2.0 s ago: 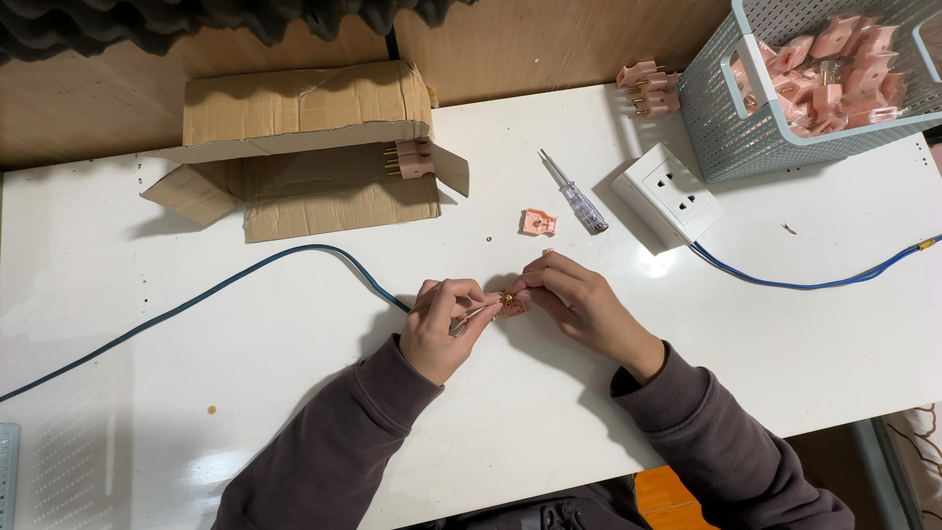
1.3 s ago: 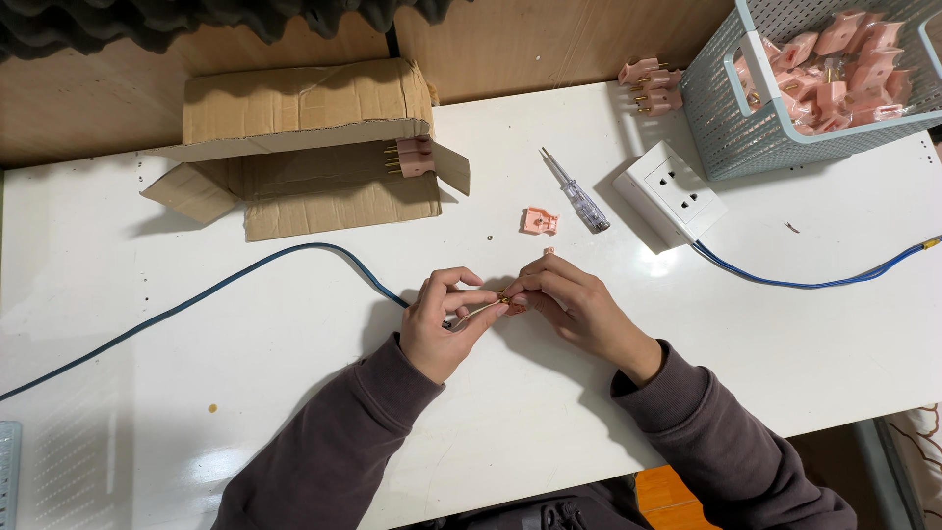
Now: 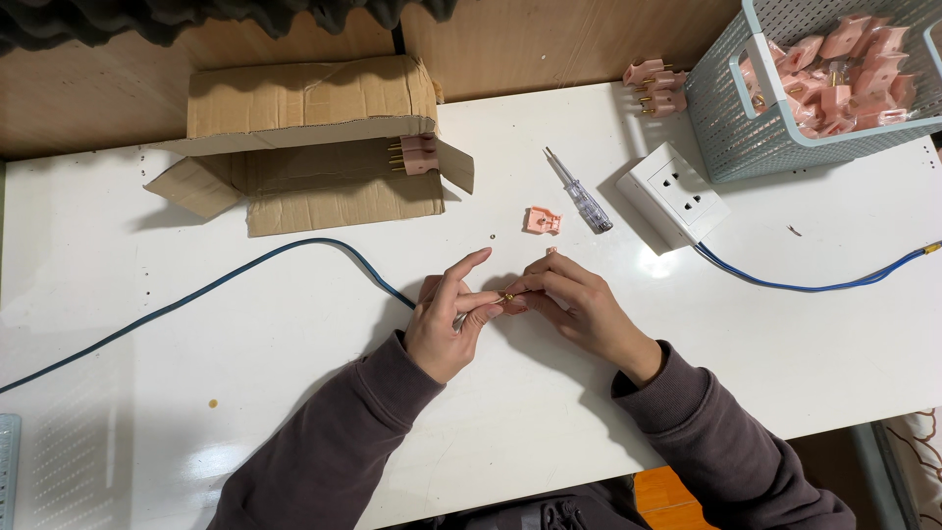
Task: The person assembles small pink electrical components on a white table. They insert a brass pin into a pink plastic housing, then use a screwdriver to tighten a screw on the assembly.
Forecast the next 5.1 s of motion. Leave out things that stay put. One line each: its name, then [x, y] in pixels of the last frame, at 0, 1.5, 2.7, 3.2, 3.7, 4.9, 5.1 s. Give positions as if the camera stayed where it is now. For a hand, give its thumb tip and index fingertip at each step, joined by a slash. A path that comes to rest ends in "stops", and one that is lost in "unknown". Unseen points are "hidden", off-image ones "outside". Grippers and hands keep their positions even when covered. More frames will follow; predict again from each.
left hand: [498, 302]/[486, 254] [506, 311]/[483, 251] [500, 306]/[471, 252] [500, 305]/[468, 245] [500, 307]/[471, 251] [498, 307]/[485, 263] [497, 306]/[485, 260]

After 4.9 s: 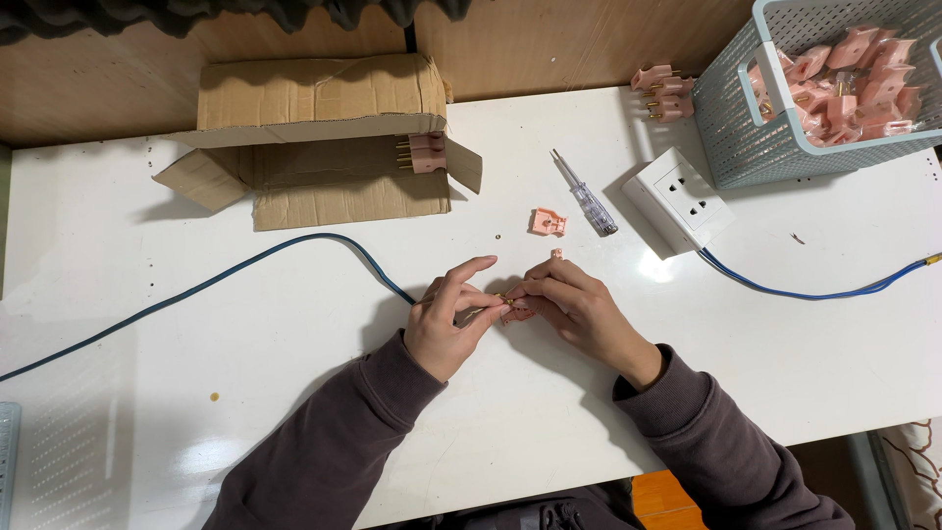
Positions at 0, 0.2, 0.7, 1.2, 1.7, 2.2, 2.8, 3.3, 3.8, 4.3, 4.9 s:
left hand: [503, 307]/[493, 262] [502, 306]/[493, 260] [504, 307]/[497, 262] [501, 304]/[486, 250] [499, 302]/[476, 250] [498, 304]/[480, 251] [503, 302]/[486, 253] stops
right hand: [521, 299]/[513, 294] [521, 298]/[515, 294] [517, 308]/[505, 304] [519, 296]/[508, 292] [518, 296]/[506, 292] [518, 297]/[506, 293] [505, 299]/[496, 291] [499, 299]/[496, 295] [505, 294]/[496, 294] [504, 297]/[498, 294] [496, 302]/[491, 292]

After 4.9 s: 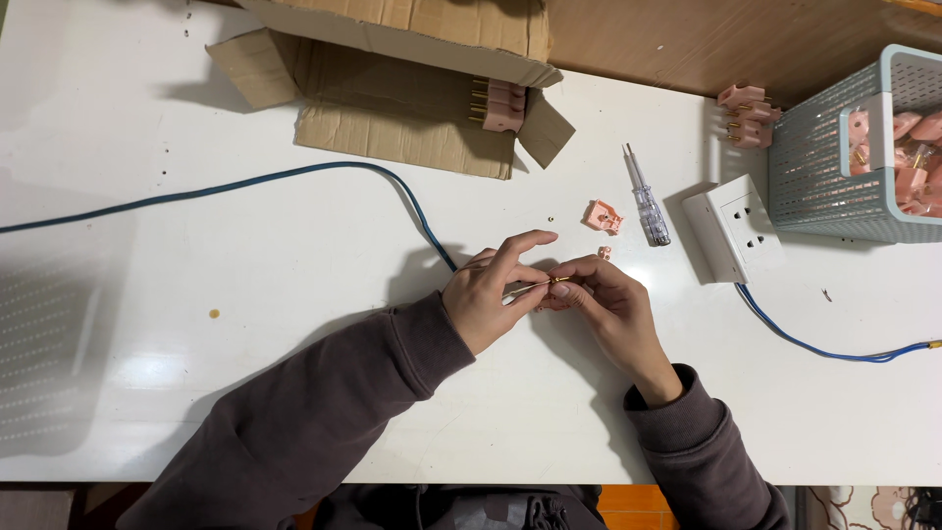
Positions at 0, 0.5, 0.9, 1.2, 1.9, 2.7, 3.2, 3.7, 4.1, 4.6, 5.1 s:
right hand: [547, 287]/[543, 275] [558, 281]/[553, 275] [564, 278]/[559, 273] [562, 281]/[557, 278] [556, 283]/[550, 278] [565, 283]/[554, 267] [566, 282]/[553, 272] [569, 278]/[558, 271] [569, 281]/[558, 274] [567, 283]/[559, 269] [563, 286]/[566, 265]

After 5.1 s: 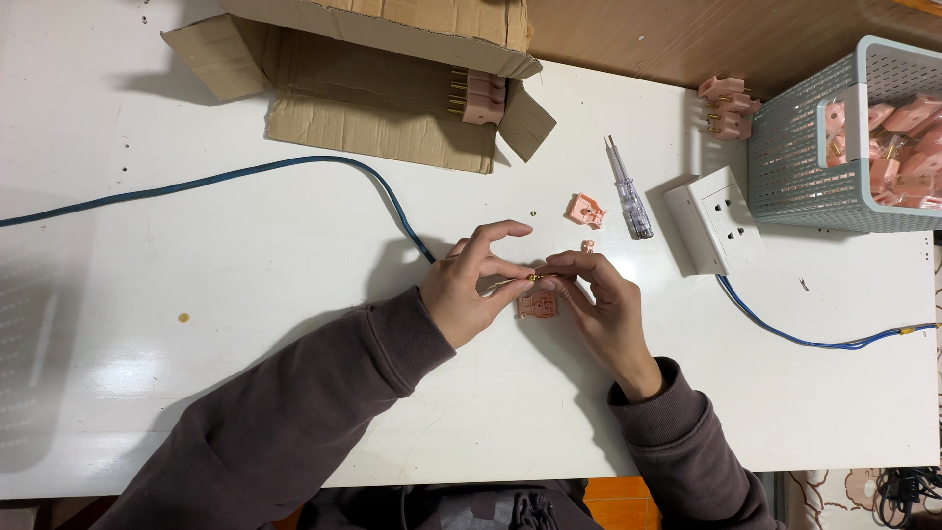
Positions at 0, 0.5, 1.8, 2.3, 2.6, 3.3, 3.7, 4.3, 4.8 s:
left hand: [524, 284]/[526, 235] [524, 282]/[520, 243] [521, 283]/[516, 247] [518, 286]/[513, 250] [518, 285]/[512, 252] [517, 285]/[509, 256] [517, 286]/[509, 257] [518, 284]/[504, 260] [519, 284]/[500, 264]
right hand: [546, 281]/[548, 260] [537, 280]/[533, 265] [541, 281]/[533, 267] stops

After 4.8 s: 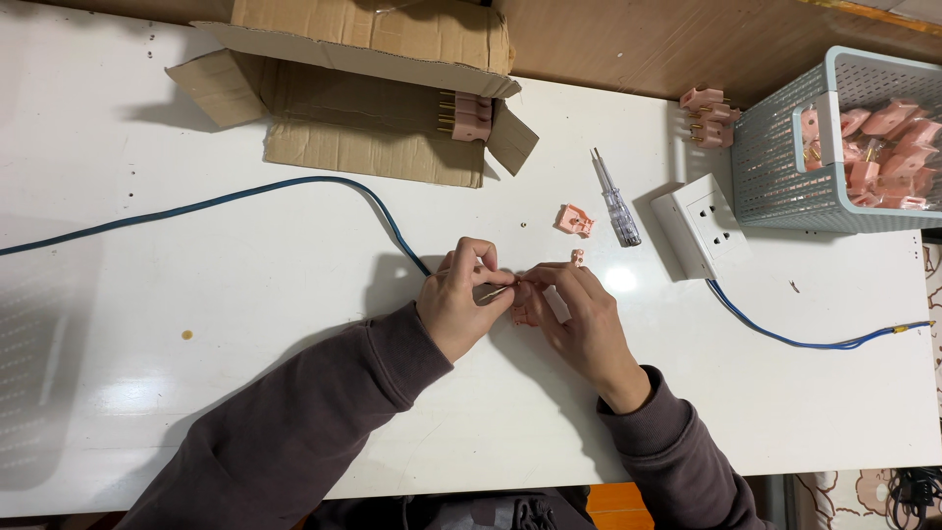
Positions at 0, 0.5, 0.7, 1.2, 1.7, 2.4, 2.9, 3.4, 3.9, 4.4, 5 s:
brass plug pin: hidden hidden hidden [531, 278] [542, 280] [553, 310] [548, 311] [553, 313] stops
brass plug pin: hidden hidden hidden hidden hidden [546, 273] [540, 274] [541, 277] [550, 280] [552, 285] [549, 292]
dark blue cable: [263, 188] [260, 186] [262, 186] [272, 185] [286, 184] [289, 202] [292, 202] stops
left hand: [510, 291]/[490, 273] [511, 288]/[490, 278] [509, 288]/[488, 279] [518, 286]/[485, 277] [533, 314]/[522, 261] [524, 315]/[540, 282] [526, 312]/[540, 295] [531, 314]/[533, 316] [531, 312]/[539, 300] [528, 316]/[542, 272] [529, 324]/[542, 263]
right hand: [525, 282]/[525, 280] [528, 285]/[530, 281] [526, 285]/[530, 279] [542, 278]/[539, 271] [551, 284]/[551, 281] [564, 317]/[560, 310] [563, 317]/[558, 313] [566, 321]/[557, 322] [566, 279]/[565, 268] [559, 289]/[555, 282] [561, 296]/[558, 293]

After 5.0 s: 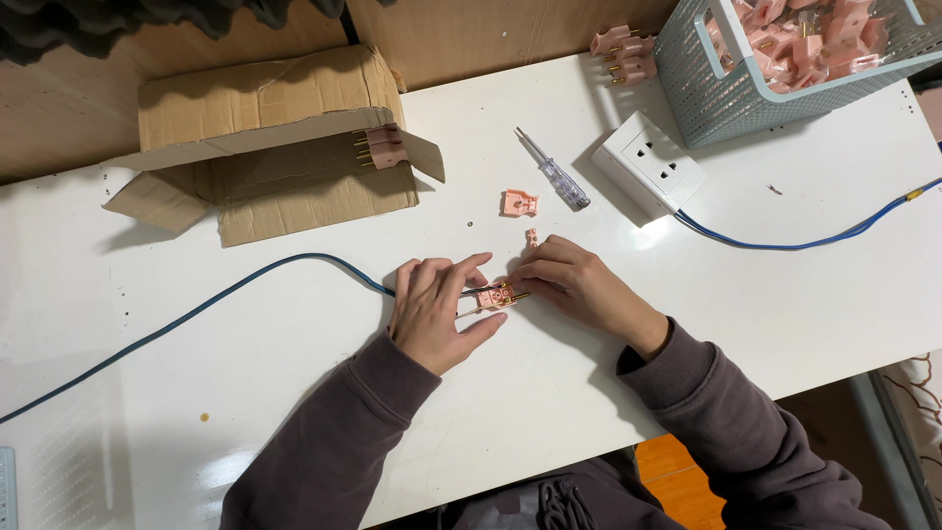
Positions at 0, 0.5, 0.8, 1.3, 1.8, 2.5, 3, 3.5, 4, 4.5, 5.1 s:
small pink retainer clip: [531, 237] [531, 237] [531, 237] [531, 237] [531, 237] [531, 237] [533, 239] [507, 291] stops
left hand: [498, 317]/[488, 258] [500, 309]/[498, 266] [500, 308]/[498, 269] [500, 307]/[498, 273] [499, 307]/[497, 280] [498, 308]/[500, 287] [497, 309]/[494, 275] [496, 309]/[486, 265] stops
right hand: [517, 283]/[513, 281] [515, 282]/[514, 279] [518, 283]/[514, 280] [517, 285]/[515, 280] [516, 287]/[515, 284] [521, 288]/[515, 282] [537, 252]/[533, 232] [513, 304]/[509, 277] [504, 310]/[504, 284] stops

